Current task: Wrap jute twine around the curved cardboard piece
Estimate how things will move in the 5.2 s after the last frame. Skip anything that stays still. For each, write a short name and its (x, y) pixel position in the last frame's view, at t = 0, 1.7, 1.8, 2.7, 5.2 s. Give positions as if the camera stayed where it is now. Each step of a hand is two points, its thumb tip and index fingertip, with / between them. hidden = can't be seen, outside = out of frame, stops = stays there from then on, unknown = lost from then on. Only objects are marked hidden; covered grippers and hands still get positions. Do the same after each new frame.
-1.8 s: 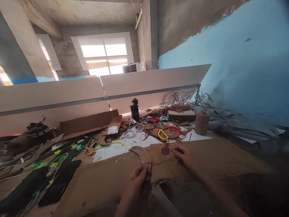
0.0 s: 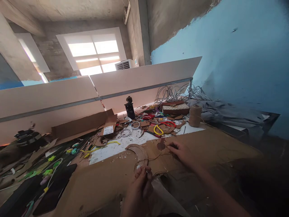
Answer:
curved cardboard piece: (141, 154) (143, 157) (143, 157) (143, 157) (153, 166)
strand of jute twine: (158, 156) hidden (156, 160) (155, 161) (158, 179)
left hand: (147, 167)/(149, 170) (76, 202)/(81, 201) (76, 204)/(83, 199) (85, 203)/(85, 189) (133, 161)/(135, 158)

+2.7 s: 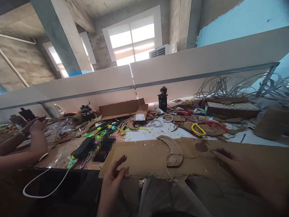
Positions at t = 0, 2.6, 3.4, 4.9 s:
curved cardboard piece: (175, 149) (187, 161) (183, 164) (188, 163)
strand of jute twine: (197, 157) (201, 176) (201, 176) (214, 176)
left hand: (126, 165)/(124, 156) (164, 149)/(166, 147) (162, 136)/(158, 140) (170, 158)/(167, 154)
right hand: (212, 152)/(210, 154) outside (189, 136)/(189, 134) (214, 169)/(206, 171)

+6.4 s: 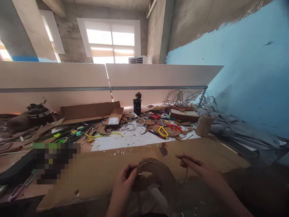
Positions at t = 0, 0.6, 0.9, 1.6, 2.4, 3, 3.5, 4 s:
curved cardboard piece: (159, 169) (155, 177) (154, 179) (155, 180) stops
strand of jute twine: (185, 172) (141, 166) stops
right hand: (183, 157)/(176, 156) (145, 171)/(144, 174) (146, 169)/(147, 173) (146, 169)/(148, 173) (150, 169)/(149, 172) (149, 171)/(147, 173) stops

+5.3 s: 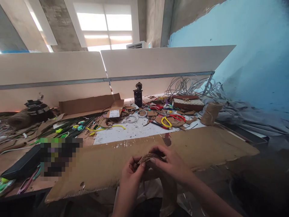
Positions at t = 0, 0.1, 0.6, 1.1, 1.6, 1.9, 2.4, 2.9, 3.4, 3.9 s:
curved cardboard piece: (160, 169) (161, 169) (163, 168) (163, 162) (161, 159) (161, 159) (160, 159) (160, 161) (161, 158) (160, 160)
left hand: (147, 161)/(144, 160) (148, 161)/(144, 160) (151, 162)/(148, 162) (151, 161)/(149, 163) (150, 160)/(148, 163) (150, 161)/(148, 164) (151, 163)/(150, 164) (153, 163)/(152, 167) (153, 164)/(151, 167) (154, 166)/(153, 166)
right hand: (152, 159)/(150, 155) (151, 160)/(149, 155) (154, 161)/(151, 158) (158, 156)/(154, 155) (161, 157)/(158, 159) (161, 158)/(159, 160) (158, 157)/(156, 156) (160, 159)/(156, 159) (165, 155)/(162, 158) (162, 159)/(161, 160)

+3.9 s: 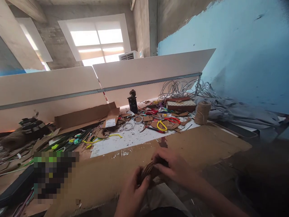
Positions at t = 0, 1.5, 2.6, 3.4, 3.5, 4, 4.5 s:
left hand: (150, 175)/(150, 175) (145, 173)/(146, 178) (147, 176)/(149, 179) (148, 175)/(149, 179) (150, 175)/(152, 177) (149, 173)/(150, 179) (149, 175)/(150, 181)
right hand: (158, 166)/(156, 167) (162, 163)/(160, 166) (155, 169)/(150, 161) (156, 168)/(152, 164) (156, 168)/(151, 165) (157, 171)/(150, 166) (157, 173)/(151, 169)

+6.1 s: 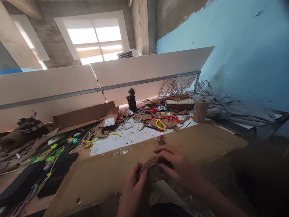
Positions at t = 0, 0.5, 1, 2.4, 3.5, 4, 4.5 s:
right hand: (161, 162)/(158, 165) (160, 164)/(159, 167) (161, 160)/(157, 159) (162, 163)/(160, 166) (161, 157)/(157, 159) (162, 159)/(159, 163) (156, 165)/(156, 165)

